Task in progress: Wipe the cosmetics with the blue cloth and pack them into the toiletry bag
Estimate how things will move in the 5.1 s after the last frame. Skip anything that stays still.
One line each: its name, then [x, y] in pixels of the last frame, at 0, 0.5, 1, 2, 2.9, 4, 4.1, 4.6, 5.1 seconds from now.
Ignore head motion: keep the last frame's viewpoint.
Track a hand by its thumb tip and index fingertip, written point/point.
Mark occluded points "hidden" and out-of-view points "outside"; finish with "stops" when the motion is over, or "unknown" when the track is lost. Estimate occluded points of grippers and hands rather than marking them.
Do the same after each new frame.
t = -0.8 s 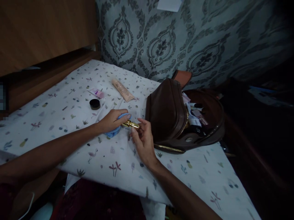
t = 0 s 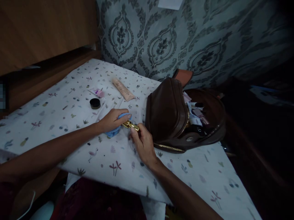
blue cloth: [115, 129] [116, 128] [117, 128] [114, 129] [126, 143] [171, 128] [169, 128] [169, 129] [167, 129]
gold cosmetic tube: [131, 125] [133, 127] [133, 126] [136, 125] [142, 145] [230, 118] [217, 116] [210, 136] [194, 124]
left hand: [132, 115]/[123, 121] [133, 119]/[125, 125] [132, 116]/[123, 123] [135, 122]/[129, 126] [148, 118]/[138, 128] [177, 131]/[181, 128] [175, 131]/[179, 128] [174, 129]/[181, 130] [172, 129]/[178, 132]
right hand: [132, 127]/[136, 136] [133, 127]/[134, 136] [134, 126]/[133, 138] [139, 124]/[138, 126] [137, 153]/[135, 141] [226, 118]/[217, 117] [213, 116]/[206, 117] [210, 140]/[202, 141] [192, 127]/[191, 128]

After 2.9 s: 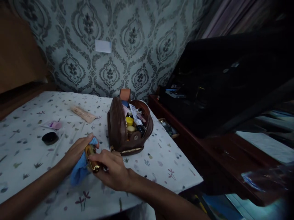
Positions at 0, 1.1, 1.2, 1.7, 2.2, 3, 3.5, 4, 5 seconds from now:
blue cloth: [83, 164] [115, 135] [115, 135] [115, 136] [114, 136] [115, 136] [114, 136] [115, 137] [64, 138]
gold cosmetic tube: [92, 159] [139, 117] [136, 118] [138, 131] [130, 126] [126, 127] [126, 128] [126, 129] hidden
left hand: [97, 133]/[96, 145] [121, 136]/[124, 132] [120, 136]/[124, 133] [120, 134]/[125, 134] [119, 135]/[124, 135] [119, 134]/[125, 133] [117, 135]/[125, 133] [118, 136]/[125, 132] [86, 136]/[89, 132]
right hand: [89, 168]/[85, 158] [137, 118]/[135, 118] [133, 118]/[131, 120] [139, 133]/[136, 136] [130, 128]/[129, 129] [129, 127]/[130, 130] [130, 127]/[127, 131] [141, 143]/[135, 147] [130, 140]/[128, 135]

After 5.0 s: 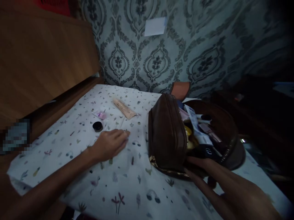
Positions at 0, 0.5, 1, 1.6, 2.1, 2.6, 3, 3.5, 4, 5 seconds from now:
blue cloth: [106, 132] [94, 126] [107, 130] [128, 137] [74, 131] [71, 131] [113, 149] [128, 151] [114, 137] [110, 141]
pink and white tube: [100, 114] hidden hidden hidden [130, 142] [129, 142] [128, 148] [127, 147] stops
left hand: [126, 139]/[129, 135] [106, 117]/[103, 111] [107, 118]/[108, 116] [121, 136]/[124, 132] [73, 123]/[78, 118] [72, 119]/[73, 115] [116, 155]/[122, 140] [123, 156]/[129, 150] [111, 142]/[112, 139] [109, 141]/[111, 139]
right hand: [192, 173]/[184, 158] [152, 180]/[143, 179] [120, 151]/[120, 146] [123, 151]/[128, 135] [129, 153]/[127, 143] [129, 154]/[130, 140] [127, 159]/[126, 145] [128, 157]/[127, 150] [127, 157]/[128, 151] [124, 151]/[129, 146]

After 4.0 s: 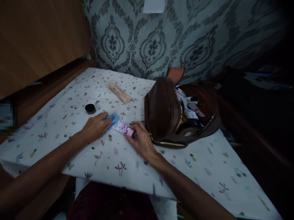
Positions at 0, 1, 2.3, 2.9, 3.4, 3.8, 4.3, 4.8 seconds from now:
blue cloth: [113, 119] [111, 121] [111, 124] [118, 124] [116, 126] [111, 124] [111, 124] [112, 127]
pink and white tube: [123, 128] [123, 127] [123, 126] [122, 129] [122, 128] [119, 129] [116, 131] [118, 133]
left hand: [111, 123]/[111, 121] [110, 121]/[111, 120] [109, 122]/[112, 120] [119, 128]/[120, 124] [117, 133]/[121, 124] [115, 130]/[115, 129] [115, 129]/[112, 131] [117, 131]/[114, 132]
right hand: [127, 135]/[127, 130] [127, 128]/[129, 125] [128, 127]/[129, 125] [126, 132]/[125, 129] [127, 129]/[128, 126] [127, 132]/[125, 128] [127, 132]/[126, 128] [128, 126]/[132, 135]

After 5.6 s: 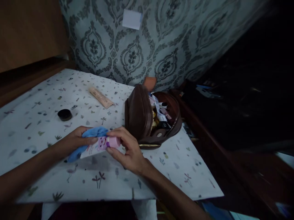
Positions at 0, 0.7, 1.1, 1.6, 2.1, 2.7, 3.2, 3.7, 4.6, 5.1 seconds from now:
blue cloth: [90, 137] [143, 159] [149, 153] [160, 148] [156, 151] [155, 151] [154, 152] [151, 152] [150, 151] [148, 153]
pink and white tube: [101, 145] [200, 127] [190, 118] [184, 121] [163, 129] [158, 128] stops
left hand: [99, 139]/[100, 141] [152, 156]/[151, 145] [154, 154]/[156, 141] [154, 152]/[171, 139] [156, 152]/[161, 143] [157, 151]/[158, 143] [155, 151]/[160, 142] [150, 152]/[159, 141] [148, 152]/[157, 140] [148, 154]/[155, 141]
right hand: [106, 148]/[105, 136] [226, 125]/[224, 116] [207, 108]/[208, 114] [187, 110]/[195, 117] [157, 128]/[165, 130] [162, 128]/[158, 130] [158, 130]/[153, 126] [164, 122]/[164, 122] [162, 114]/[160, 115] [160, 116]/[155, 116]

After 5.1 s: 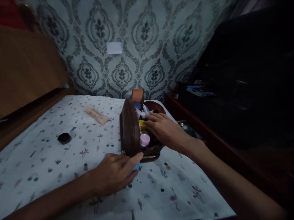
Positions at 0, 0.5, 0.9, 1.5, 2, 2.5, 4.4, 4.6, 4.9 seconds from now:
blue cloth: [136, 167] [91, 146] [69, 136] [97, 136] [93, 137] [88, 142] [93, 136] [94, 135] [92, 138]
small jar with black lid: [64, 138] [64, 138] [77, 141] [94, 145] [92, 144] [97, 143] [102, 136] [104, 134] [103, 133]
left hand: [136, 168]/[142, 153] [93, 140]/[93, 138] [74, 137]/[66, 136] [99, 136]/[96, 141] [96, 134]/[93, 139] [96, 135]/[95, 138] [97, 142]/[98, 130] [97, 141]/[96, 129] [95, 139]/[94, 141]
right hand: [148, 126]/[145, 126] [150, 126]/[148, 129] [113, 171]/[117, 176] [91, 148]/[94, 138] [89, 151]/[92, 142] [87, 150]/[92, 142] unknown

